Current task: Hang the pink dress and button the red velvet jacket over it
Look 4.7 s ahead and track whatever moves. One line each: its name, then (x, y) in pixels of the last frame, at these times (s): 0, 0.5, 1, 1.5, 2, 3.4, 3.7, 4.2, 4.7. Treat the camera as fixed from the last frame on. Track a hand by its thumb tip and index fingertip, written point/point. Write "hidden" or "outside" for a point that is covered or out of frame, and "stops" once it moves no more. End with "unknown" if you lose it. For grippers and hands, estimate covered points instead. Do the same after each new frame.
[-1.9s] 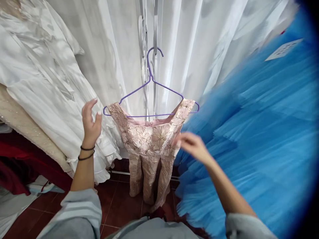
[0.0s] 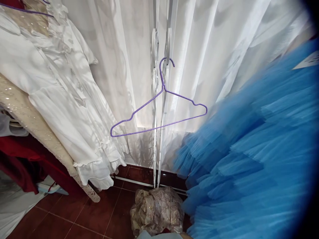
pink floral brocade dress: hidden (155, 209) (150, 191) (143, 179) (141, 173) (175, 166) (170, 163) (159, 166) (158, 160)

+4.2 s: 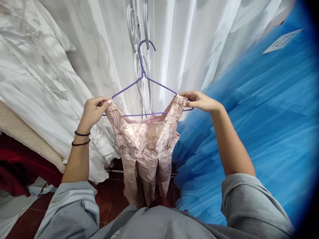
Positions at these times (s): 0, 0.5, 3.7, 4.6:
pink floral brocade dress: (147, 151) (145, 144) (142, 149) (142, 149)
red velvet jacket: hidden hidden (160, 183) (149, 185)
left hand: (110, 102)/(112, 102) (114, 96)/(114, 95) unknown
right hand: (179, 106)/(174, 100) (171, 92)/(168, 91) (163, 166)/(164, 164) (154, 166)/(148, 154)

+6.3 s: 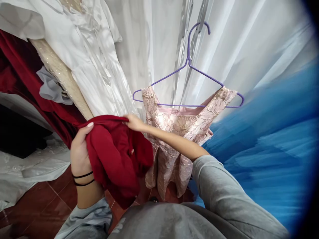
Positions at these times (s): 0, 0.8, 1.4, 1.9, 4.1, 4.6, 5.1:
pink floral brocade dress: (173, 141) (173, 141) (173, 141) (173, 141) (173, 141) (173, 141) (194, 142)
red velvet jacket: (117, 156) (135, 101) (157, 116) (157, 121) (166, 113) (165, 115) (164, 110)
left hand: (95, 124)/(94, 124) (116, 68)/(114, 73) (153, 91)/(152, 89) (152, 90)/(149, 99) (172, 81)/(163, 87) (171, 82)/(166, 80) (230, 98)/(227, 97)
right hand: (126, 122)/(122, 122) (157, 64)/(157, 65) (180, 57)/(177, 60) (167, 79)/(178, 84) unknown

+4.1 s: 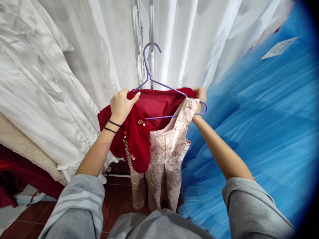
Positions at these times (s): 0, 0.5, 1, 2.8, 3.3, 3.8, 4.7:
pink floral brocade dress: (162, 156) (162, 156) (167, 154) (155, 186) stops
red velvet jacket: (137, 126) (137, 128) (136, 122) (141, 124) (141, 126) (146, 126) (148, 123)
left hand: (136, 94)/(129, 100) (136, 95)/(131, 93) (187, 105)/(184, 104) unknown

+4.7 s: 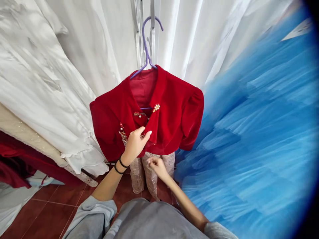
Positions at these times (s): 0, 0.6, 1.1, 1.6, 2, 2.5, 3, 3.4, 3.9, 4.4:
red velvet jacket: (149, 114) (148, 121) (147, 120) (147, 120) (147, 121) (149, 121) (149, 123) (154, 120) (152, 117) (151, 119)
left hand: (151, 132)/(146, 138) (130, 95)/(136, 90) (126, 69)/(122, 73) (131, 77)/(126, 86) (143, 111)/(142, 108) (142, 116)/(144, 113) (160, 92)/(159, 92) (155, 95)/(156, 96) (145, 113)/(139, 110) (140, 109)/(133, 111)
right hand: (150, 161)/(148, 163) (153, 100)/(157, 88) (164, 76)/(165, 74) (165, 70)/(169, 73) (166, 112)/(170, 98) (170, 123)/(182, 108) (187, 129)/(186, 121) (125, 135)/(127, 119) (130, 148)/(129, 142) (176, 149)/(176, 154)

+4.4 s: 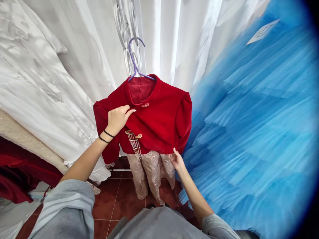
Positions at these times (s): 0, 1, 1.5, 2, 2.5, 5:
pink floral brocade dress: (152, 171) (152, 171) (152, 171) (152, 171) (152, 171) (135, 145)
left hand: (134, 110)/(128, 113) (133, 109)/(129, 113) (133, 109)/(128, 111) (132, 109)/(125, 111) (133, 106)/(128, 108) (107, 142)/(109, 145)
right hand: (172, 146)/(172, 150) (136, 100)/(138, 102) (133, 98)/(138, 101) (136, 99)/(139, 101) (139, 98)/(139, 97) unknown

